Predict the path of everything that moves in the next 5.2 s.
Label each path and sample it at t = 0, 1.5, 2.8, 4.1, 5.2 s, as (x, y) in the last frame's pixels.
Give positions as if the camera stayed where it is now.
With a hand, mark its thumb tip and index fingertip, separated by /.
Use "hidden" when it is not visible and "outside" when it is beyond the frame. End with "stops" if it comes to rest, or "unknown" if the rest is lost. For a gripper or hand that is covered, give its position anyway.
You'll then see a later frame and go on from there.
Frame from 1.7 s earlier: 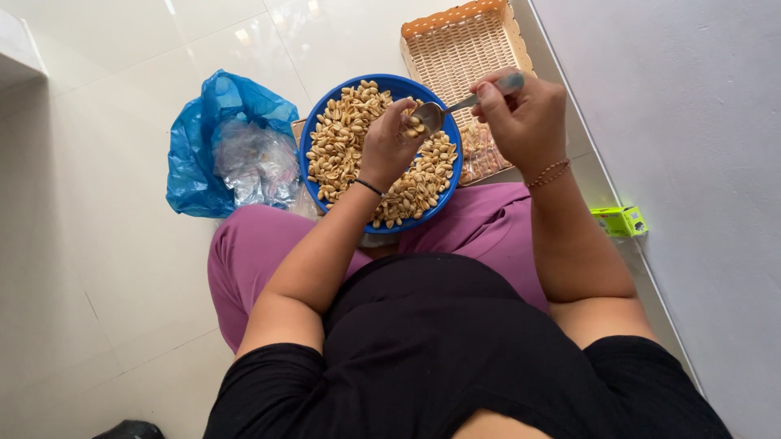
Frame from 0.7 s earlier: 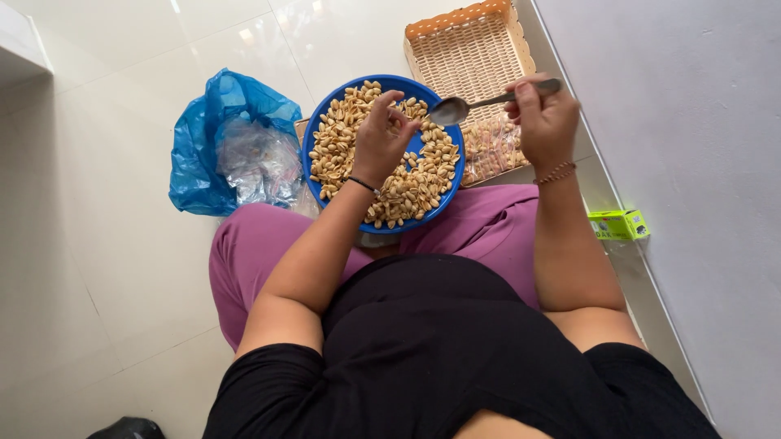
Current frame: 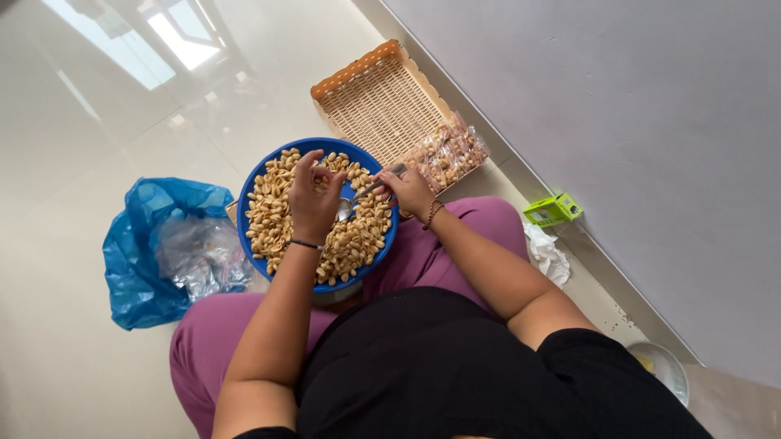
metal spoon: (367, 190) (386, 148) (349, 225) stops
small clear plastic packet: (323, 180) (323, 179) (322, 219) (301, 223) (312, 237)
left hand: (345, 173)/(321, 152) (340, 180)/(315, 154) (343, 244)/(327, 185) (296, 226)/(304, 220) (311, 238)/(307, 226)
right hand: (381, 173)/(375, 178) (424, 123)/(411, 131) (375, 228)/(362, 209) (306, 227)/(302, 209) (317, 225)/(318, 226)

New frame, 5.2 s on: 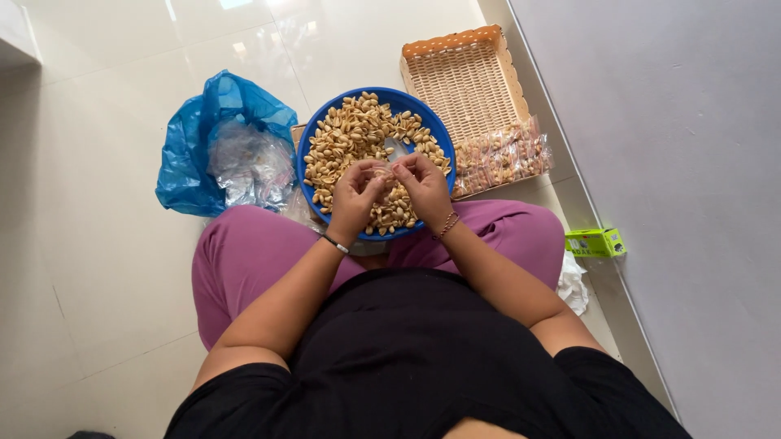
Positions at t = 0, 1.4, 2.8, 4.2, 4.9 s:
small clear plastic packet: (384, 178) (386, 148) (366, 145) (381, 132) (407, 142)
left hand: (383, 178)/(383, 165) (389, 150)/(386, 134) (351, 129)/(356, 125) (369, 122)/(375, 121) (388, 164)/(366, 105)
right hand: (394, 168)/(394, 170) (392, 153)/(398, 140) (381, 155)/(373, 113) (377, 142)/(381, 116) (412, 133)/(414, 127)

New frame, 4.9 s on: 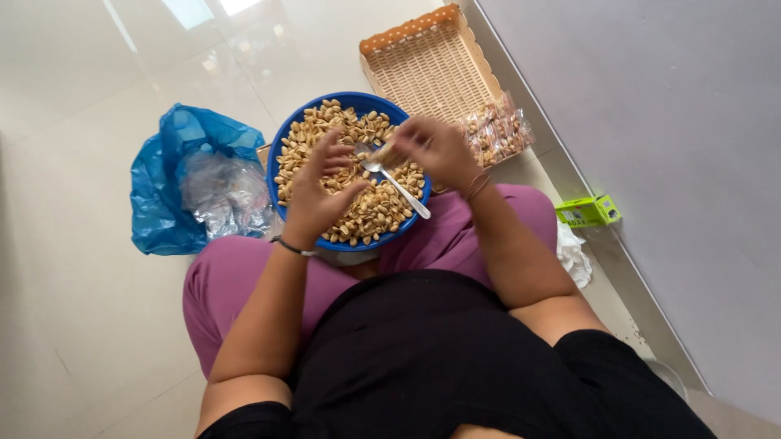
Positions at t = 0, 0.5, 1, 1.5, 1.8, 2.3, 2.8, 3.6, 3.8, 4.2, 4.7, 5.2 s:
small clear plastic packet: (387, 155) (431, 124) (434, 154) hidden hidden hidden hidden hidden hidden hidden hidden hidden
small clear plastic packet: hidden hidden hidden hidden hidden (154, 184) (307, 154) (340, 169) (345, 166) (340, 178) (345, 182) (344, 188)
left hand: (371, 181)/(338, 127) (239, 231)/(193, 213) (237, 223)/(206, 207) (229, 197)/(210, 181) (220, 203)/(220, 205) (159, 194)/(132, 181) (305, 170)/(260, 130) (337, 178)/(339, 179) (341, 180)/(341, 178) (335, 190)/(337, 196) (357, 199)/(339, 166) (361, 190)/(364, 182)
right hand: (390, 145)/(391, 139) (428, 111)/(426, 106) (421, 134)/(420, 134) (413, 131)/(409, 127) (416, 136)/(414, 130) (430, 120)/(425, 107) (353, 143)/(334, 144) (344, 182)/(339, 181) (347, 180)/(343, 182) (352, 178)/(346, 180) (358, 173)/(355, 174) (351, 199)/(351, 197)

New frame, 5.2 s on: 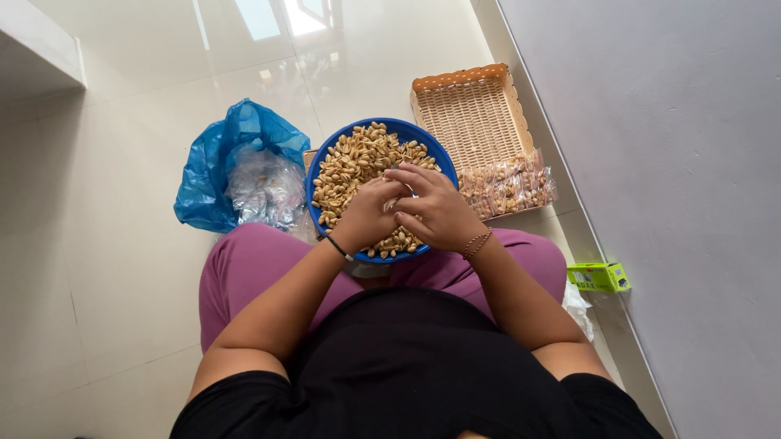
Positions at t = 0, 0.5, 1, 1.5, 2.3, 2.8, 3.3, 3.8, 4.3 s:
metal spoon: (420, 211) (420, 211) (412, 170) (418, 143) (425, 159) (410, 130) (377, 135) (439, 150) (405, 184)
small clear plastic packet: (390, 202) (317, 181) (305, 192) (308, 197) (326, 185) (364, 170) (366, 170) (333, 178) (337, 183)
left hand: (404, 208)/(409, 202) (345, 173)/(329, 178) (330, 181)/(316, 188) (332, 189)/(317, 193) (346, 184)/(331, 186) (376, 169)/(365, 167) (382, 170)/(369, 169) (353, 172)/(340, 175) (361, 176)/(347, 181)
right hand: (396, 213)/(396, 212) (430, 259)/(447, 239) (444, 163)/(446, 160) (444, 137)/(436, 137) (471, 134)/(456, 141) (445, 93)/(434, 106) (388, 101)/(393, 113) (479, 129)/(469, 135) (434, 163)/(423, 169)

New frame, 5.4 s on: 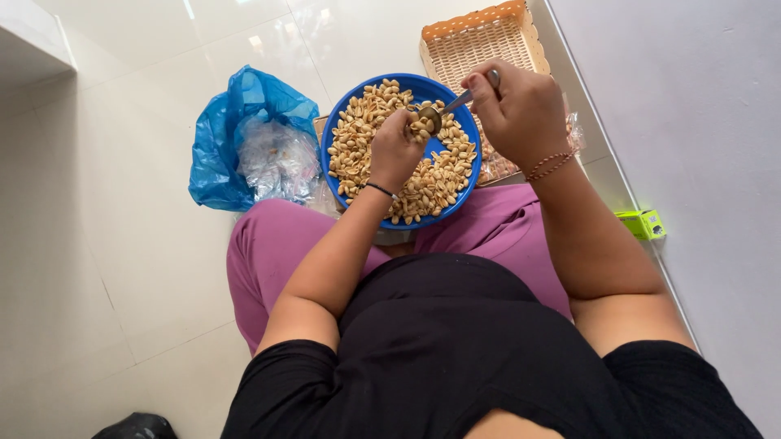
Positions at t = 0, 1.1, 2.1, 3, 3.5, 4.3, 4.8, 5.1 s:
metal spoon: (459, 101) (463, 147) (455, 148) stops
small clear plastic packet: (417, 129) (393, 128) (410, 153) (409, 170) (413, 166) (416, 168) (412, 167) (408, 168)
left hand: (424, 133)/(417, 127) (421, 131)/(416, 122) (414, 158)/(410, 144) (410, 161)/(409, 158) (412, 162)/(410, 158) (413, 171)/(414, 165) (407, 165)/(412, 165) (400, 163)/(405, 166)
right hand: (476, 75)/(472, 87) (498, 137)/(488, 136) (413, 162)/(417, 153) (419, 161)/(415, 163) (419, 153)/(415, 155) (421, 163)/(415, 158) (413, 157)/(410, 158) (412, 159)/(409, 155)

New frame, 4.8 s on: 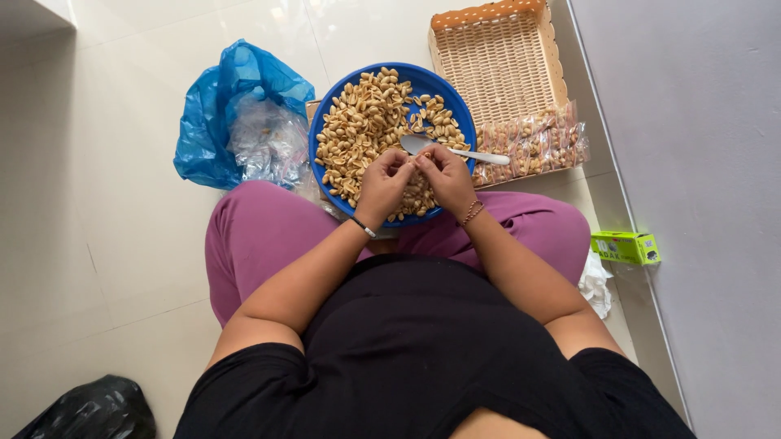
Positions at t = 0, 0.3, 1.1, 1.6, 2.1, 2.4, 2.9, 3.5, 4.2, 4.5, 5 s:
small clear plastic packet: (415, 169) (411, 170) (417, 159) (407, 148) (424, 140) (446, 128) (447, 126) (445, 135) (455, 125) (457, 125) (456, 133)
left hand: (410, 167)/(415, 168) (403, 164)/(408, 168) (420, 149)/(418, 143) (399, 132)/(404, 129) (419, 117)/(435, 110) (436, 133)/(446, 126) (440, 138)/(439, 119) (434, 124)/(441, 121) (446, 135)/(448, 119) (446, 136)/(446, 119) (445, 132)/(452, 114)
right hand: (417, 159)/(414, 160) (416, 162)/(414, 157) (422, 152)/(425, 145) (435, 147)/(425, 138) (432, 140)/(437, 138) (454, 140)/(462, 102) (454, 137)/(463, 119) (467, 135)/(462, 122) (456, 141)/(465, 122) (457, 141)/(465, 123) (466, 134)/(465, 124)

